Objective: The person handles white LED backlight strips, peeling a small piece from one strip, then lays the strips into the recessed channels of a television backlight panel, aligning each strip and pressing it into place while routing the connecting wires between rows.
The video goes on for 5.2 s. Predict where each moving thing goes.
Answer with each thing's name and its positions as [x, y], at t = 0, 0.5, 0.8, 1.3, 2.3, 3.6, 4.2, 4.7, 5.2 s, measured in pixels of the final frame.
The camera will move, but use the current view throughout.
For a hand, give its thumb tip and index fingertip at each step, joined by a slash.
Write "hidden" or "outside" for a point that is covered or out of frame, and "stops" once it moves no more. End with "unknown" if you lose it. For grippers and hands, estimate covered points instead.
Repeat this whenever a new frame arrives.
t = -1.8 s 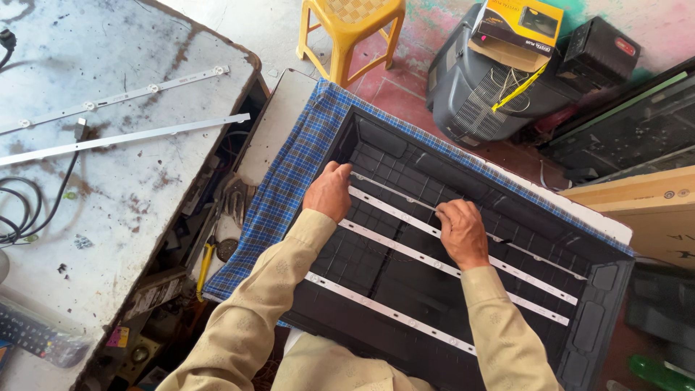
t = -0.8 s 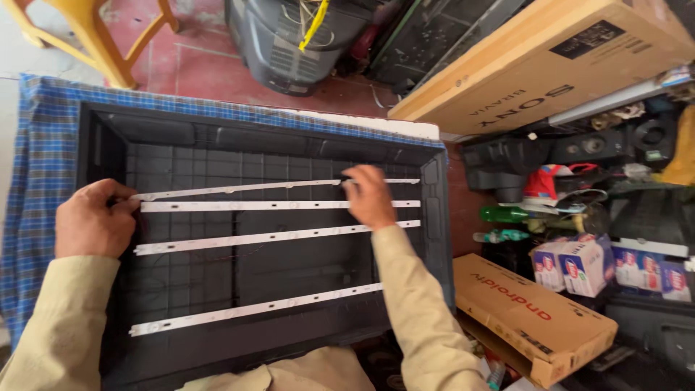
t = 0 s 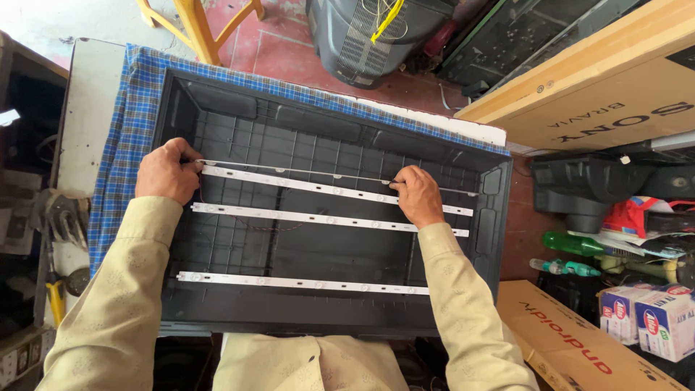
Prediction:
white LED strip with black tape band: [339, 177] [344, 177] [351, 178] [341, 177] [336, 178] [330, 180] [334, 176] [335, 166] [343, 163]
left hand: [198, 165]/[196, 160] [204, 160]/[207, 157] [205, 154]/[209, 148] [205, 150]/[210, 150] [202, 158]/[207, 155] [204, 162]/[210, 162] [192, 159]/[198, 161] [196, 160]/[203, 162] [202, 161]/[207, 161]
right hand: [392, 178]/[398, 178] [386, 187]/[392, 160] [285, 174]/[285, 158] [228, 168]/[227, 158] [197, 164]/[201, 161] [209, 166]/[214, 154] [225, 159]/[225, 154] [227, 136]/[220, 116] [338, 161]/[339, 146]

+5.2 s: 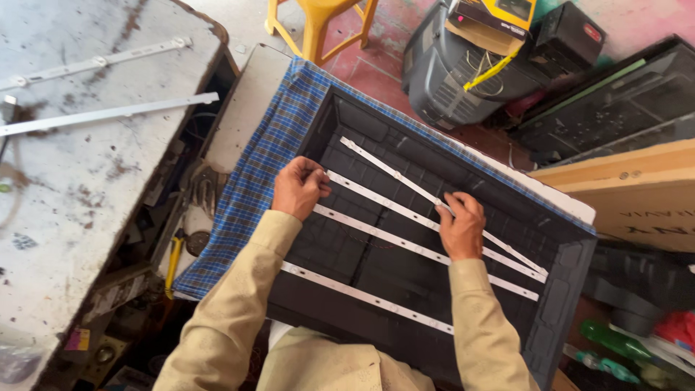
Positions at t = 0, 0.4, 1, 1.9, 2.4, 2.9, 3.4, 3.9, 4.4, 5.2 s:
white LED strip with black tape band: [441, 203] [443, 205] [440, 203] [422, 152] [31, 127] [69, 118] stops
left hand: [321, 169]/[324, 170] [323, 165]/[325, 164] [321, 166]/[323, 167] [324, 162]/[330, 162] [336, 155]/[337, 155] [333, 170]/[335, 173] [328, 169]/[330, 170] stops
right hand: [436, 200]/[441, 187] [451, 205]/[453, 197] [493, 239]/[493, 228] [468, 204]/[470, 193] [128, 124]/[71, 82] [398, 202]/[400, 192] [418, 204]/[420, 198] [409, 212]/[409, 203] stops

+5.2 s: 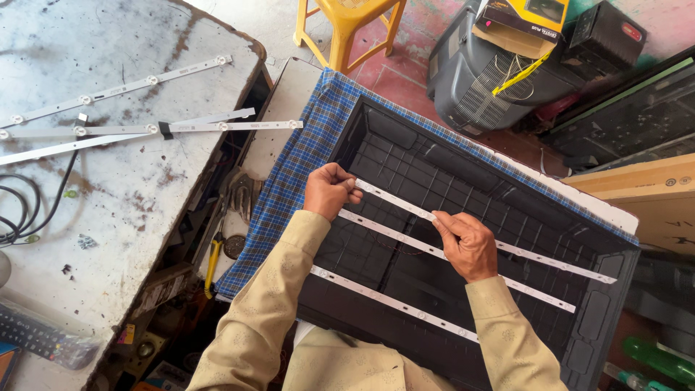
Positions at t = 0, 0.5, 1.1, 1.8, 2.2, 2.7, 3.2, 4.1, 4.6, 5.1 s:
white LED backlight strip: [478, 234] [464, 230] [471, 223] [466, 214] [466, 215] [465, 213] [458, 221] [460, 214] [457, 221] [452, 231]
thin red and black wire: hidden hidden hidden hidden hidden [360, 239] [369, 242] [386, 248] stops
left hand: [357, 175]/[356, 177] [362, 186]/[362, 180] [358, 153]/[357, 154] [350, 157]/[348, 156] [344, 165]/[341, 157] [341, 169]/[344, 158] [346, 170]/[347, 161] [351, 171]/[349, 160] [346, 171]/[346, 164] [339, 176]/[341, 170]
right hand: [435, 222]/[435, 214] [441, 218]/[439, 209] [473, 221]/[473, 196] [492, 235]/[498, 224] [546, 261]/[548, 255] [547, 265]/[551, 258] [541, 276]/[545, 271] [547, 270]/[551, 264] [546, 278]/[549, 270] [537, 293]/[542, 286]

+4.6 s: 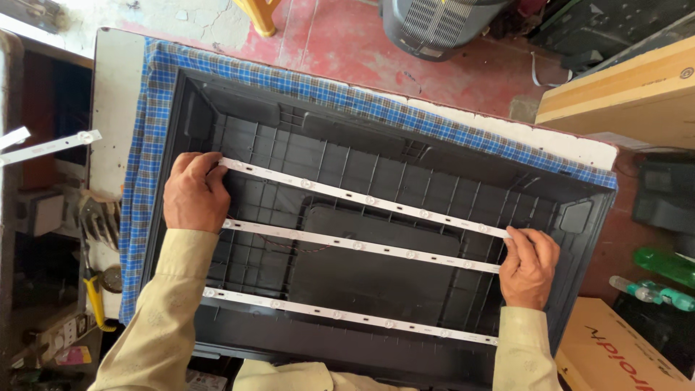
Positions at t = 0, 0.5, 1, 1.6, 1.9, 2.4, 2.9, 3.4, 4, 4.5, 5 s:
white LED backlight strip: [370, 201] [365, 215] [366, 207] [366, 200] [364, 199] [363, 205] [370, 203] [377, 207] [375, 206] [373, 197] [366, 198]
thin red and black wire: [293, 248] [292, 247] [285, 247] [275, 246] [273, 244] [267, 245] [269, 242] [272, 240] [279, 237] [297, 241] [283, 244]
left hand: [219, 165]/[219, 155] [212, 174]/[213, 165] [209, 170]/[209, 159] [211, 164]/[209, 153] [209, 164]/[209, 152] [207, 167]/[207, 158] [216, 161]/[216, 151] [221, 163]/[221, 151] [223, 168]/[219, 155] [235, 166]/[229, 153] [231, 168]/[229, 156]
right hand: [506, 238]/[508, 229] [497, 257]/[501, 249] [500, 248]/[505, 240] [499, 240]/[504, 232] [496, 238]/[500, 231] [492, 240]/[491, 232] [475, 239]/[485, 232] [480, 239]/[489, 232] [483, 238]/[494, 232] [495, 232]/[501, 223] [494, 232]/[497, 223]

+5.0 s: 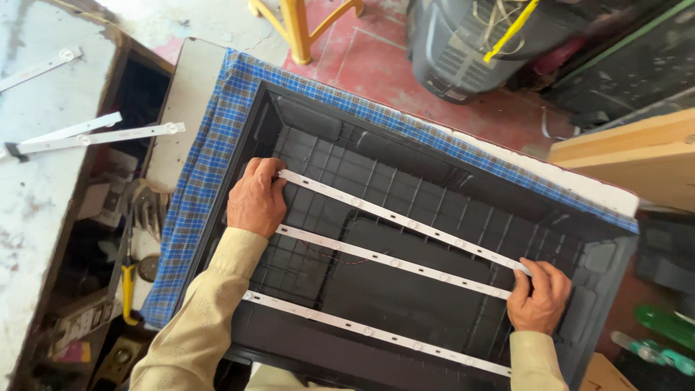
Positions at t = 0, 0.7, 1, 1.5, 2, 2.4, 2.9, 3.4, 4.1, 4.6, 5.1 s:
white LED backlight strip: [402, 220] [399, 218] [404, 220] [419, 227] [422, 221] [420, 218] [420, 219] [421, 209] [423, 206] [432, 211] [432, 211]
thin red and black wire: [320, 256] [316, 261] [312, 257] [296, 253] [290, 248] [317, 254] hidden hidden [318, 249] [305, 243] [305, 243]
left hand: [281, 178]/[281, 167] [272, 175]/[272, 162] [270, 176]/[273, 164] [262, 175]/[264, 162] [260, 169]/[261, 154] [272, 165]/[272, 151] [277, 168]/[275, 154] [285, 166]/[282, 153] [293, 163]/[290, 146] [278, 217]/[287, 202] [277, 230]/[288, 213]
right hand: [518, 267]/[522, 259] [518, 271]/[520, 264] [517, 268]/[520, 260] [512, 266]/[519, 259] [508, 261]/[515, 251] [510, 262]/[512, 254] [519, 267]/[522, 259] [521, 251]/[522, 242] [525, 251]/[535, 235] [517, 302]/[524, 290] [499, 299]/[510, 282]

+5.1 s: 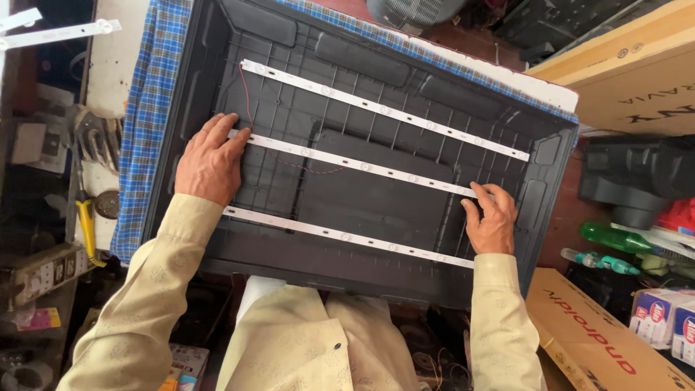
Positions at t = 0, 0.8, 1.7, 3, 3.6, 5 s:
white LED backlight strip: [365, 167] [367, 172] [374, 175] [374, 175] [379, 178] [365, 173]
left hand: [240, 145]/[249, 126] [241, 140]/[251, 124] [232, 146]/[243, 135] [352, 182]/[363, 173] [352, 179]/[366, 166] [217, 145]/[222, 127]
right hand: [462, 198]/[470, 180] [467, 199]/[474, 193] [498, 207]/[502, 200] [496, 215]/[501, 208] [491, 212]/[496, 205] [489, 201]/[496, 192]

